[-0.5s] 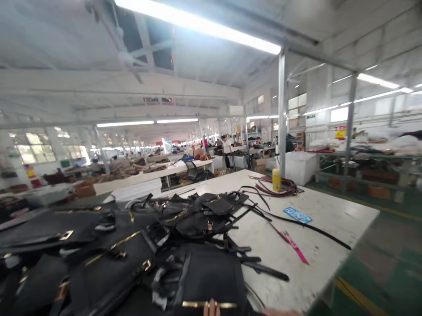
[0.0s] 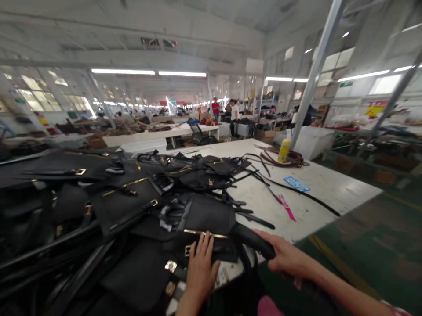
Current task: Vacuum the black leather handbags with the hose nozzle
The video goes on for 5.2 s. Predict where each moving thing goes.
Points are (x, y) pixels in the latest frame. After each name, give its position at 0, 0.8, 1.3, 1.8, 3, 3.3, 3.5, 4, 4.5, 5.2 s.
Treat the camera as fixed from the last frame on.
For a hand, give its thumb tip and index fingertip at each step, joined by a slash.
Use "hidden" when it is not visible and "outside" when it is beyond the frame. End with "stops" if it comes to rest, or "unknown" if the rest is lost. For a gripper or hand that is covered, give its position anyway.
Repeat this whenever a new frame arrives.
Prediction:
black vacuum hose nozzle: (254, 241) (220, 277) (184, 270) (247, 239) (282, 229) (272, 238) (261, 227) (247, 222) (296, 251) (270, 242)
black leather handbag with gold zipper: (203, 233) (222, 250) (218, 250) (219, 276) (210, 253) (209, 253) (209, 251) (203, 267) (208, 259) (226, 258)
left hand: (212, 266)/(214, 242) (240, 315)/(235, 281) (239, 301)/(239, 284) (241, 288)/(232, 257) (240, 259)/(242, 243) (247, 263)/(250, 248) (247, 263)/(251, 248) (240, 261)/(245, 248) (211, 239)/(213, 219) (216, 235)/(220, 238)
right hand: (274, 274)/(247, 237) (250, 299)/(216, 267) (205, 290)/(180, 260) (266, 262)/(244, 225) (299, 251)/(278, 216) (290, 257)/(264, 226) (280, 246)/(256, 219) (261, 241)/(247, 213) (311, 287)/(294, 240) (289, 268)/(263, 231)

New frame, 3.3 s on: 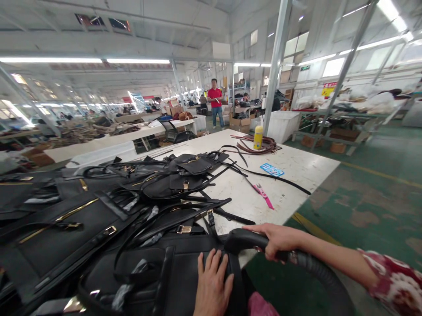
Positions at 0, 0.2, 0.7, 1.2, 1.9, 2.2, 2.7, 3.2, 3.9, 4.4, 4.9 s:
black vacuum hose nozzle: (249, 241) (237, 231) (221, 230) (274, 249) (247, 247) (257, 205) (303, 249) (276, 268) (255, 248) (228, 195) (221, 206)
black leather handbag with gold zipper: (181, 276) (181, 275) (170, 301) (181, 285) (203, 281) (173, 246) (181, 260) (171, 265) (167, 262) (172, 259) (176, 270)
left hand: (226, 273)/(229, 255) (227, 273)/(229, 255) (218, 275)/(224, 257) (185, 255)/(186, 230) (188, 254)/(193, 255) (158, 204)/(162, 203) (199, 294)/(216, 279) (237, 277)/(245, 263) (236, 274)/(243, 266) (232, 272)/(240, 268) (240, 277)/(242, 279)
right hand: (268, 260)/(240, 227) (257, 250)/(232, 221) (237, 250)/(221, 218) (291, 289)/(272, 235) (268, 274)/(240, 234) (266, 234)/(257, 197) (323, 287)/(302, 235) (309, 304)/(267, 249) (278, 276)/(251, 234) (227, 205)/(225, 196) (230, 223)/(220, 198)

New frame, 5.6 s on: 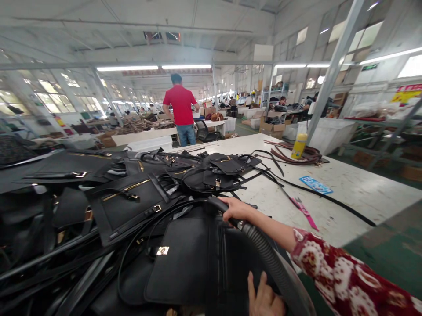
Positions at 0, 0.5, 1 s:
black vacuum hose nozzle: (221, 206) (239, 234) (250, 281)
black leather handbag with gold zipper: (214, 263) (214, 263) (213, 272)
left hand: (276, 293)/(278, 301) (214, 277)/(220, 268) outside
right hand: (225, 221)/(214, 202) (251, 251)/(229, 221) outside/(247, 256)

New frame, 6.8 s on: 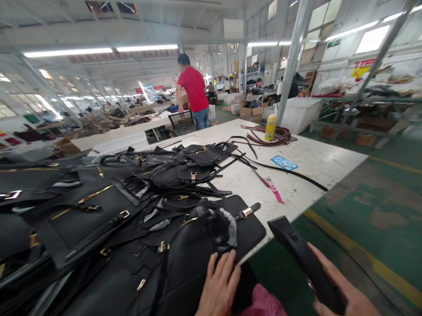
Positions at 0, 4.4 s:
black vacuum hose nozzle: (303, 259) (251, 253)
black leather handbag with gold zipper: (204, 250) (143, 173)
black leather handbag with gold zipper: (122, 281) (170, 244)
left hand: (238, 284)/(242, 269) (168, 292)/(178, 273)
right hand: (322, 300)/(310, 250) (263, 284)/(248, 238)

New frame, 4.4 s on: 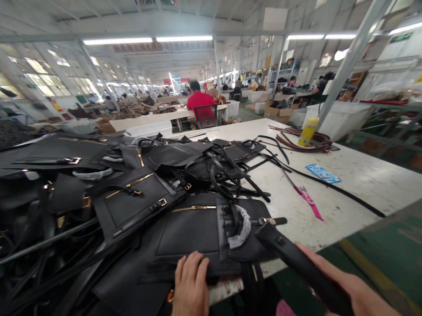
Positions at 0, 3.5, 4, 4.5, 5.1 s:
black vacuum hose nozzle: (300, 266) (231, 315) (254, 305) (273, 295) (270, 295)
black leather handbag with gold zipper: (204, 233) hidden (208, 262) (201, 258) (196, 259)
right hand: (321, 307)/(294, 247) outside/(237, 294) unknown

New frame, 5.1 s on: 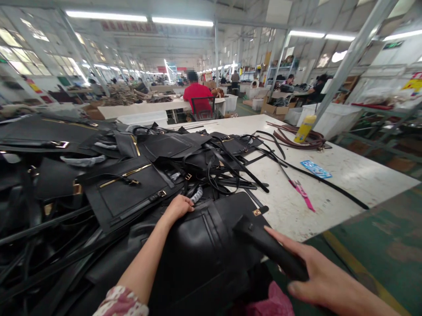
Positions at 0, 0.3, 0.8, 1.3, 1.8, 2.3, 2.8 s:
black vacuum hose nozzle: (271, 275) (269, 275) (266, 250) (262, 258) (243, 246) (254, 223) (288, 254)
black leather handbag with gold zipper: (194, 246) (196, 251) (196, 253) (198, 253) (191, 254) (188, 256) (191, 258)
left hand: (196, 203)/(192, 208) (194, 210)/(193, 208) (213, 230)/(217, 224) (216, 235)/(221, 215) (209, 237)/(208, 213) (220, 236)/(219, 220) (227, 234)/(224, 221)

